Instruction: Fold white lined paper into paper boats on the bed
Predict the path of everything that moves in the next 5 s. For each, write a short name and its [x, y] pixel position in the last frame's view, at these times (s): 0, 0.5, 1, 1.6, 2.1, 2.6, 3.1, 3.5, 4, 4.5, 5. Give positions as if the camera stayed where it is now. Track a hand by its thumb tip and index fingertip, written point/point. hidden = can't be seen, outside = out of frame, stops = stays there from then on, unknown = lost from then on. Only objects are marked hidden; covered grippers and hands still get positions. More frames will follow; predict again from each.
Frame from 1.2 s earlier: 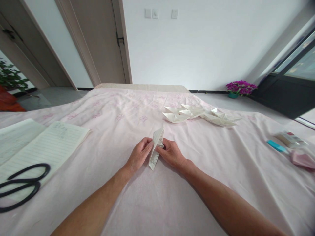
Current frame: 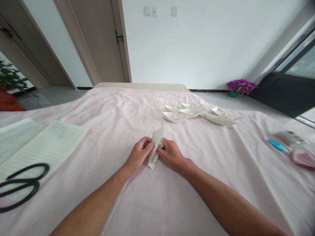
white lined paper boat: [156, 147] [157, 145] [158, 146] [154, 143] [157, 146] [156, 147] [151, 149] [151, 150] [148, 147] stops
left hand: [156, 143]/[155, 144] [157, 143]/[157, 142] [157, 144]/[158, 143] [150, 139]/[151, 142] [154, 143]/[156, 144] [155, 146]/[154, 136] [148, 145]/[151, 142] [145, 145]/[147, 144] [142, 142]/[143, 138] [143, 138]/[145, 137] [141, 138]/[143, 137]
right hand: [156, 146]/[158, 149] [156, 142]/[157, 147] [155, 145]/[156, 147] [158, 144]/[155, 150] [157, 145]/[156, 147] [159, 144]/[162, 148] [158, 146]/[155, 145] [157, 147]/[152, 145] [156, 151]/[150, 140] stops

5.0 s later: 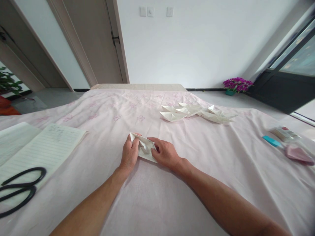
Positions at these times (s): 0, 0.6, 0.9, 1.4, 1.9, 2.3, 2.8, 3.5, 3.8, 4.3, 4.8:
white lined paper boat: [145, 148] [145, 148] [145, 148] [143, 148] [137, 141] [138, 141] [138, 141] [138, 142] [138, 141] [143, 140] [147, 140]
left hand: [138, 139]/[140, 137] [139, 138]/[142, 136] [138, 138]/[141, 136] [136, 137]/[138, 137] [129, 135]/[131, 133] [132, 135]/[134, 134] [131, 135]/[130, 132] [132, 136]/[130, 131] [131, 136]/[129, 130] [133, 136]/[133, 129] [142, 143]/[140, 138]
right hand: [155, 150]/[148, 140] [153, 148]/[147, 143] [153, 148]/[147, 143] [153, 148]/[147, 141] [151, 149]/[147, 142] [152, 147]/[148, 148] [152, 147]/[148, 149] [151, 148]/[148, 150] [152, 147]/[148, 148] [158, 140]/[155, 142] [161, 137]/[159, 139]

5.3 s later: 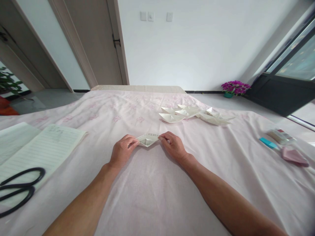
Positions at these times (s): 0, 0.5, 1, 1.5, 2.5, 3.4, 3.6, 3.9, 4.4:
left hand: [138, 143]/[138, 144] [140, 144]/[140, 146] [142, 146]/[142, 146] [142, 145]/[142, 147] [142, 143]/[142, 144] [148, 142]/[147, 144] stops
right hand: [162, 138]/[159, 140] [156, 147]/[155, 144] [154, 148]/[153, 147] [156, 146]/[153, 146] [157, 146]/[152, 147] [157, 149]/[151, 149] [155, 149]/[151, 148] [152, 150]/[149, 149] [152, 147]/[150, 149]

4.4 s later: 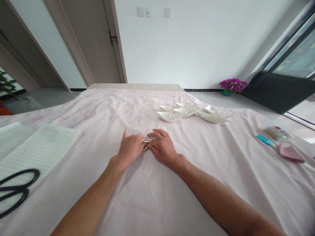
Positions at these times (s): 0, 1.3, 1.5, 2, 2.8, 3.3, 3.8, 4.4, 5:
white lined paper boat: [148, 142] [145, 145] [145, 145] [145, 146] [144, 145] stops
left hand: [146, 142]/[144, 145] [141, 144]/[139, 150] [142, 143]/[137, 150] [143, 142]/[138, 148] [142, 141]/[139, 143] [142, 138]/[138, 143] [144, 140]/[139, 143] [138, 143]/[135, 147] [139, 143]/[137, 146]
right hand: [150, 146]/[148, 148] [149, 141]/[148, 142] [149, 141]/[148, 142] [149, 142]/[148, 143] [149, 141]/[146, 143] [146, 141]/[145, 142] [143, 144]/[144, 145] [143, 142]/[144, 144] [142, 139]/[142, 143]

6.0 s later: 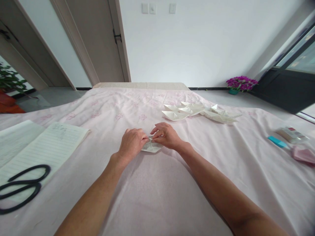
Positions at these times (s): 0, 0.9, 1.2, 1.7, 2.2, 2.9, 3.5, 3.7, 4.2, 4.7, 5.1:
left hand: [149, 139]/[146, 143] [147, 138]/[146, 143] [148, 137]/[147, 141] [137, 154]/[140, 143] [141, 150]/[143, 151] [137, 149]/[136, 153] [136, 151]/[135, 154] [136, 151]/[135, 155] [139, 155]/[139, 151] [137, 155]/[136, 154] [141, 154]/[142, 147]
right hand: [152, 140]/[152, 140] [155, 140]/[152, 142] [156, 140]/[153, 143] [163, 149]/[158, 143] [156, 153]/[154, 151] [155, 148]/[155, 148] [155, 148]/[157, 149] [154, 148]/[156, 150] [160, 150]/[160, 146] [165, 147]/[164, 146] [162, 148]/[161, 150]

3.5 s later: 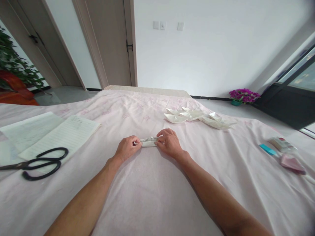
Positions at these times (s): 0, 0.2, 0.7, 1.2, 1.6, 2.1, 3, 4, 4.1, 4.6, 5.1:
white lined paper boat: [149, 142] [149, 142] [151, 141] [152, 141] [152, 140] [154, 141] [153, 143] [162, 141] [163, 141] [167, 146] [165, 145]
left hand: [140, 143]/[138, 147] [140, 144]/[139, 147] [143, 147]/[142, 144] [140, 147]/[140, 146] [144, 146]/[146, 140] [145, 145]/[146, 142] [150, 144]/[153, 144] [164, 158]/[163, 148] [165, 160]/[166, 151] [149, 144]/[158, 139] [149, 142]/[149, 144]
right hand: [156, 142]/[157, 144] [155, 142]/[157, 144] [161, 145]/[160, 141] [165, 143]/[164, 142] [162, 144]/[161, 145] [163, 142]/[161, 142] [157, 145]/[156, 144] [165, 138]/[161, 129] [166, 140]/[161, 128] [166, 145]/[157, 134] [166, 135]/[161, 133]

